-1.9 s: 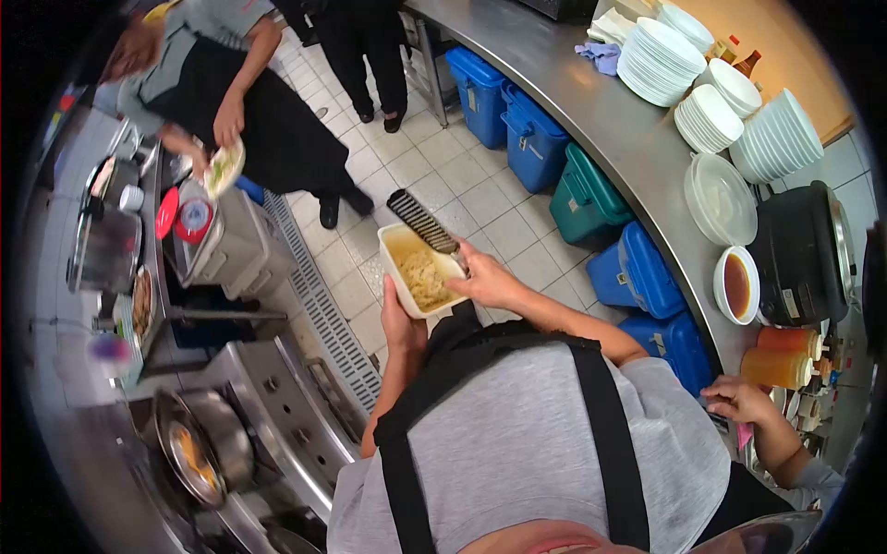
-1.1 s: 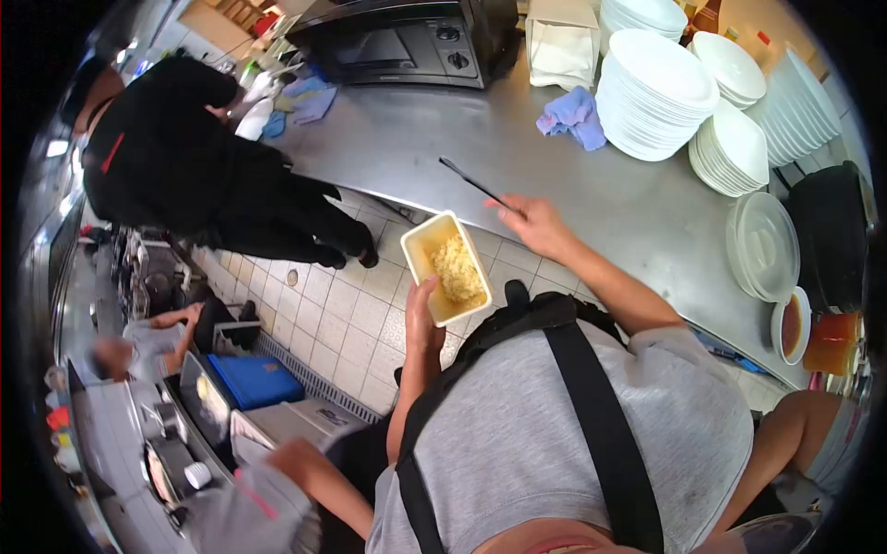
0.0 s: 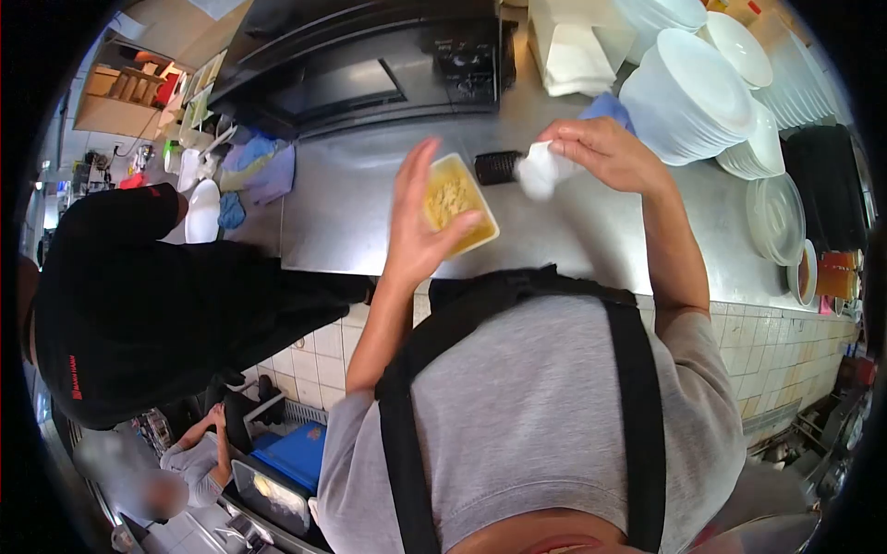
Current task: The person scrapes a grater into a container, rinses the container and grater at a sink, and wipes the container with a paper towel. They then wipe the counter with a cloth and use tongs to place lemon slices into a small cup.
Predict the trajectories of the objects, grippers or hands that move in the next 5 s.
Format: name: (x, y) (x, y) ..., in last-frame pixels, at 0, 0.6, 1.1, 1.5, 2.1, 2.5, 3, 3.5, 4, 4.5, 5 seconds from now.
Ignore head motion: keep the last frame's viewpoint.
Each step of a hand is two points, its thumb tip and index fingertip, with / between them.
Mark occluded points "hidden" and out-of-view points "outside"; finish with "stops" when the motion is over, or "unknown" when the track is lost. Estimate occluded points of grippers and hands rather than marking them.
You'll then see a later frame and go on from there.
cream rectangular plastic container: (457, 205) (457, 205) (457, 205) (457, 205) (457, 205) (457, 205) (457, 205) (445, 202) (319, 170) stops
flat metal hand grater: (502, 168) (502, 168) (502, 168) (502, 168) (502, 168) (502, 168) (502, 168) (500, 168) (501, 151) (339, 210) (179, 130)
white paper towel: (543, 168) (485, 173) (482, 194) (458, 199) (472, 195) (469, 208) (456, 200) (451, 196) (324, 171) stops
left hand: (469, 203)/(443, 154) (448, 161)/(457, 154) (415, 191)/(405, 167) (412, 228)/(398, 198) (437, 243)/(421, 217) (449, 249)/(438, 229) (487, 247)/(473, 228) (458, 251)/(458, 240) (400, 222)/(387, 199) (391, 215)/(396, 198) (185, 129)/(172, 129)
right hand: (555, 135)/(545, 133) (508, 195)/(528, 128) (506, 174)/(496, 161) (475, 204)/(458, 175) (453, 166)/(443, 154) (431, 189)/(420, 187) (451, 205)/(446, 202) (529, 163)/(520, 148) (538, 176)/(537, 163) (468, 224)/(451, 198) (495, 207)/(483, 179)

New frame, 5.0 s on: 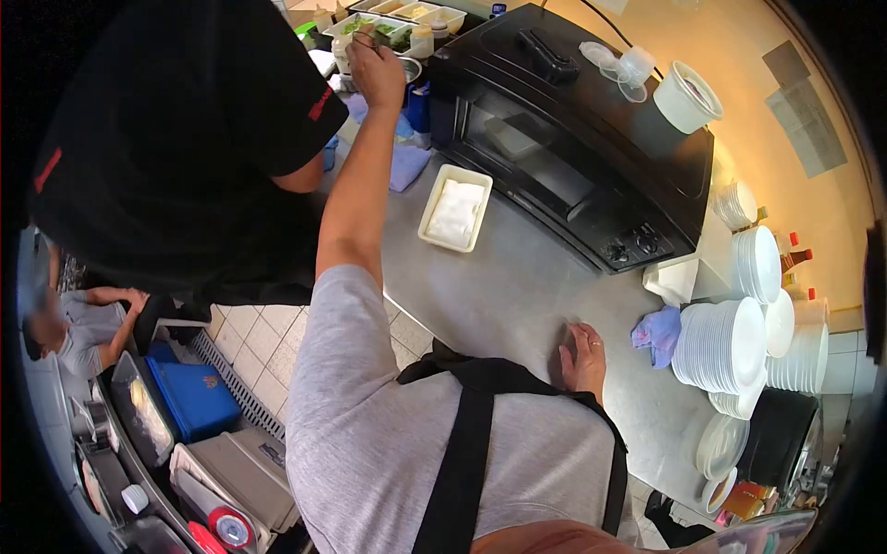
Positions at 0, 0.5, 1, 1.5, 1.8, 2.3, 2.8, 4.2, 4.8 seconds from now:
small blue cloth: (330, 152) (330, 152) (365, 212) (419, 298) (488, 344) (612, 405) (469, 360) (615, 323) (625, 319)
left hand: (383, 47)/(373, 33) (377, 95)/(360, 82) (336, 162)/(324, 153) (411, 294)/(415, 273) (626, 414)/(643, 389) (592, 463)/(617, 439) (461, 351)/(468, 339) (427, 202)/(424, 189) (432, 229)/(429, 203)
right hand: (565, 350)/(573, 326) (564, 342)/(572, 319) (564, 343)/(569, 322) (541, 337)/(526, 327) (531, 321)/(495, 321) (630, 394)/(600, 381) (483, 368)/(470, 354) (610, 344)/(616, 326) (619, 335)/(626, 319)

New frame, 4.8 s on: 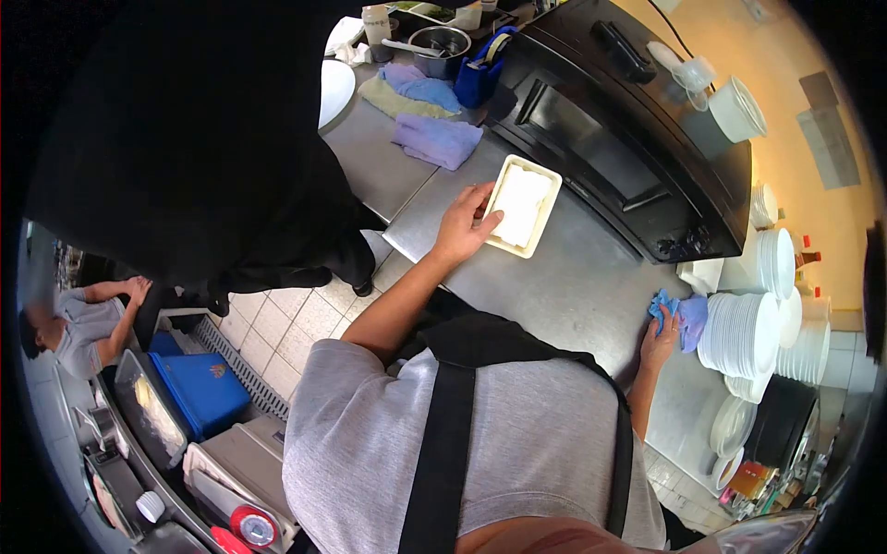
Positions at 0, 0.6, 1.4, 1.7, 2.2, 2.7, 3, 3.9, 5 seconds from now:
cream rectangular plastic container: (520, 205) (519, 201) (527, 208) (527, 208) (527, 208) (527, 208) (527, 208) (527, 208) (532, 221)
translucent squeeze bottle: (377, 28) (377, 28) (377, 28) (377, 28) (400, 18) (410, 17) (410, 17) (410, 17) hidden
small white cup: hidden hidden (315, 10) (315, 10) (315, 10) (315, 6) (314, 6) (470, 219) (470, 219)
left hand: (500, 215)/(495, 186) (495, 209)/(493, 182) (420, 126)/(425, 119) (370, 44)/(355, 44) (408, 30)/(396, 17) (325, 9)/(321, 6) (321, 1)/(318, 0) (386, 62)/(383, 57) (395, 44)/(383, 27)
right hand: (657, 322)/(664, 306) (663, 316)/(670, 301) (662, 316)/(670, 302) (663, 316)/(670, 302) (656, 313)/(666, 301) (657, 312)/(668, 303) (658, 313)/(668, 305) (657, 312)/(667, 301) (555, 243)/(565, 226)

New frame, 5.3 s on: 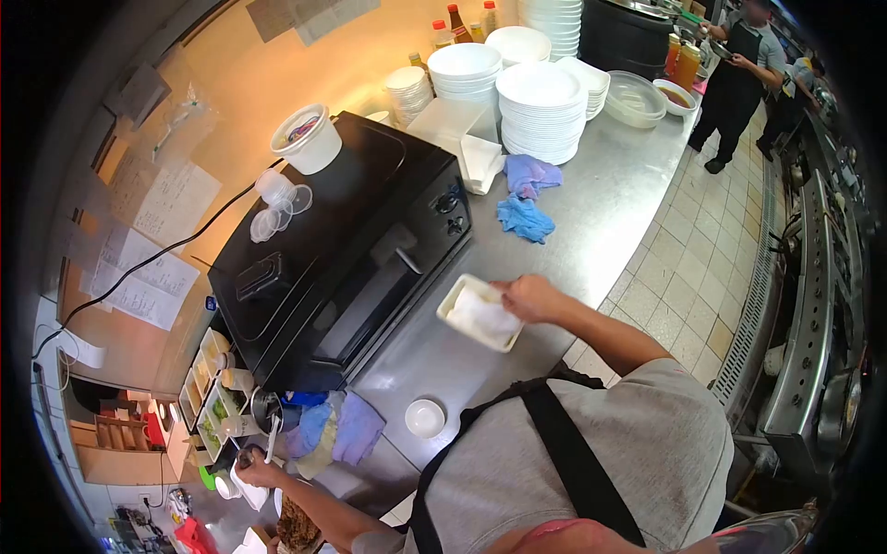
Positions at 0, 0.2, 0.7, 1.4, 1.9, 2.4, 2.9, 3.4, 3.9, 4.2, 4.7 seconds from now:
cream rectangular plastic container: (482, 313) (510, 257) (505, 248) stops
white paper towel: (484, 314) (510, 260) (506, 250) stops
small white cup: (424, 417) (424, 417) (424, 417) (450, 381) (477, 330) stops
small glass jar: (249, 458) (255, 479) (343, 458) (416, 418) (453, 382) (450, 377) (449, 376) (421, 518) (423, 408) (431, 394) (431, 393)
round glass jar lid: (249, 456) (255, 476) (342, 454) (413, 414) (454, 375) (497, 320) (530, 309) (528, 308) (528, 308) (526, 297) (526, 290)
yellow lemon slice: hidden hidden hidden hidden hidden (451, 375) (449, 376) (438, 388) (423, 404) (434, 393) (433, 391)
left hand: (253, 450)/(238, 462) (256, 467)/(244, 484) (352, 452)/(321, 460) (434, 413)/(402, 411) (485, 379)/(421, 370) (474, 381)/(411, 377) (473, 382)/(414, 374) outside/(411, 540) (452, 417)/(382, 409) (454, 402)/(405, 392) (284, 423)/(277, 430)
right hand: (506, 302)/(493, 285) (536, 250)/(529, 234) (479, 369)/(459, 363) (476, 375)/(470, 370) (469, 381)/(463, 369) (488, 324)/(478, 319) (528, 317)/(521, 309) (522, 321)/(513, 312) (521, 321)/(512, 312) (521, 310)/(510, 303) (523, 303)/(515, 297)

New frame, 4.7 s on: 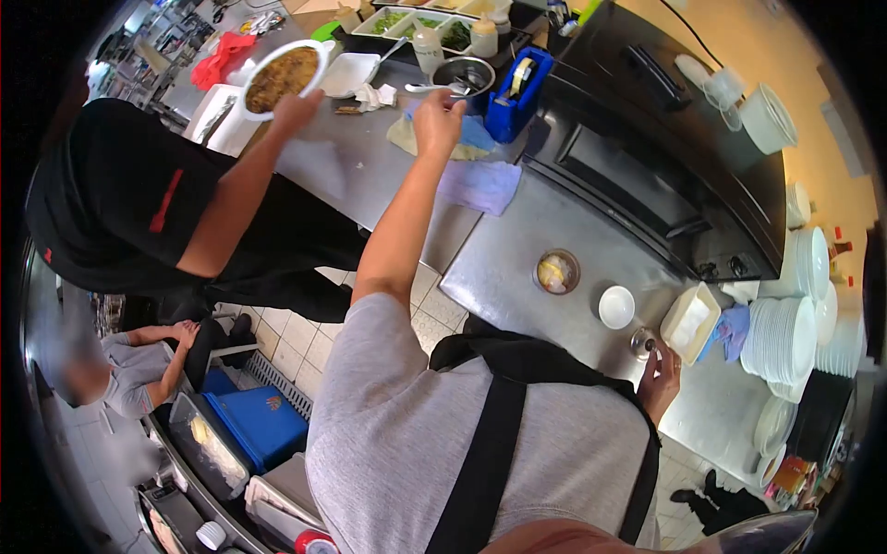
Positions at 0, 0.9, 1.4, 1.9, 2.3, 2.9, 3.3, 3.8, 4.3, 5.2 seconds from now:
small glass jar: (557, 271) (557, 271) (557, 271) (587, 286) (594, 285) (589, 285) (596, 288) (594, 290) (591, 286) (601, 294)
small metal tongs: (459, 90) (622, 276) (702, 320) (602, 301) (603, 302) (614, 298) (605, 292) (605, 298) (639, 312) (613, 310)
pale round slice: hidden hidden hidden hidden hidden hidden hidden (592, 277) (624, 289) (622, 317)
yellow lemon slice: (553, 270) (553, 270) (553, 270) (577, 280) (582, 280) (582, 289) (585, 292) (588, 299) hidden hidden
left hand: (466, 104)/(452, 96) (599, 286)/(617, 277) (548, 299)/(539, 238) (575, 306)/(586, 262) (581, 304)/(596, 262) (585, 303)/(590, 259) (586, 305)/(597, 265) (589, 309)/(596, 264) (585, 308)/(591, 259) (589, 310)/(605, 267)
right hand: (654, 353)/(659, 343) (661, 318)/(642, 294) (683, 347)/(700, 317) (609, 326)/(620, 298) (612, 320)/(618, 300) (625, 322)/(633, 300) (615, 311)/(627, 293) (621, 312)/(621, 298) (652, 331)/(652, 317) (630, 331)/(630, 313)

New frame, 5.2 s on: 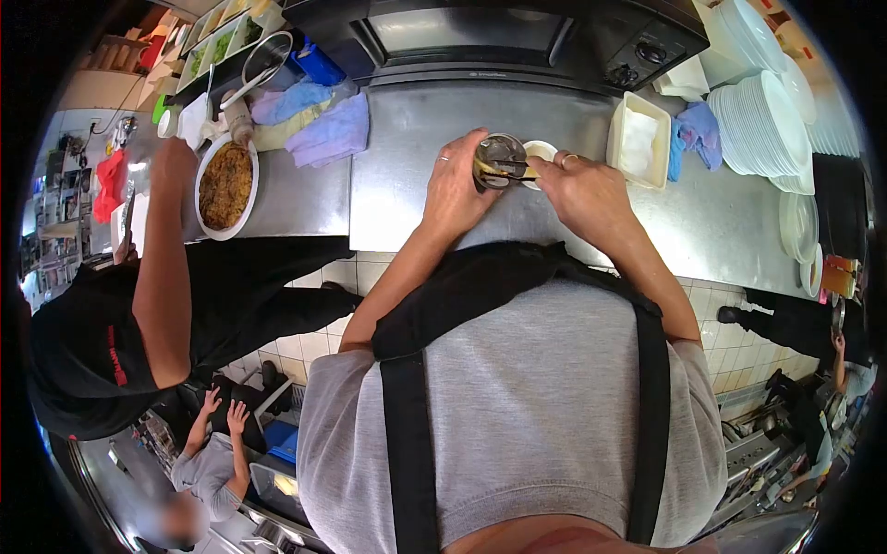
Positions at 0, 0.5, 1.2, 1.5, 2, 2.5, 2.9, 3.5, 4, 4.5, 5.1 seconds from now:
small glass jar: (499, 161) (494, 160) (495, 160) (481, 157) (488, 157) (508, 165) (499, 162) (508, 161) (490, 154) (531, 150) (544, 146)
small metal tongs: (517, 170) (538, 160) (536, 160) (569, 162) (571, 170) (542, 174) (567, 167) (560, 170) (583, 177) (573, 177) (588, 175)
yellow lemon slice: hidden hidden (496, 147) (531, 146) (541, 163) (541, 163) (541, 163) hidden hidden hidden hidden
orange slice: hidden (500, 146) (507, 168) (490, 159) (493, 160) (508, 161) (509, 153) (518, 152) (541, 168) stops
left hand: (501, 184)/(483, 131) (502, 184)/(478, 133) (504, 183)/(478, 132) (490, 181)/(464, 132) (495, 184)/(471, 131) (501, 189)/(499, 138) (496, 183)/(487, 135) (507, 183)/(496, 134) (489, 178)/(477, 128) (512, 170)/(536, 125) (520, 159)/(563, 132)
right hand: (551, 183)/(540, 164) (573, 172)/(561, 152) (570, 170)/(558, 149) (596, 177)/(587, 161) (598, 185)/(594, 167) (579, 188)/(567, 165) (608, 183)/(595, 164) (589, 190)/(584, 173) (610, 196)/(606, 179) (599, 199)/(597, 179) (608, 197)/(609, 178)

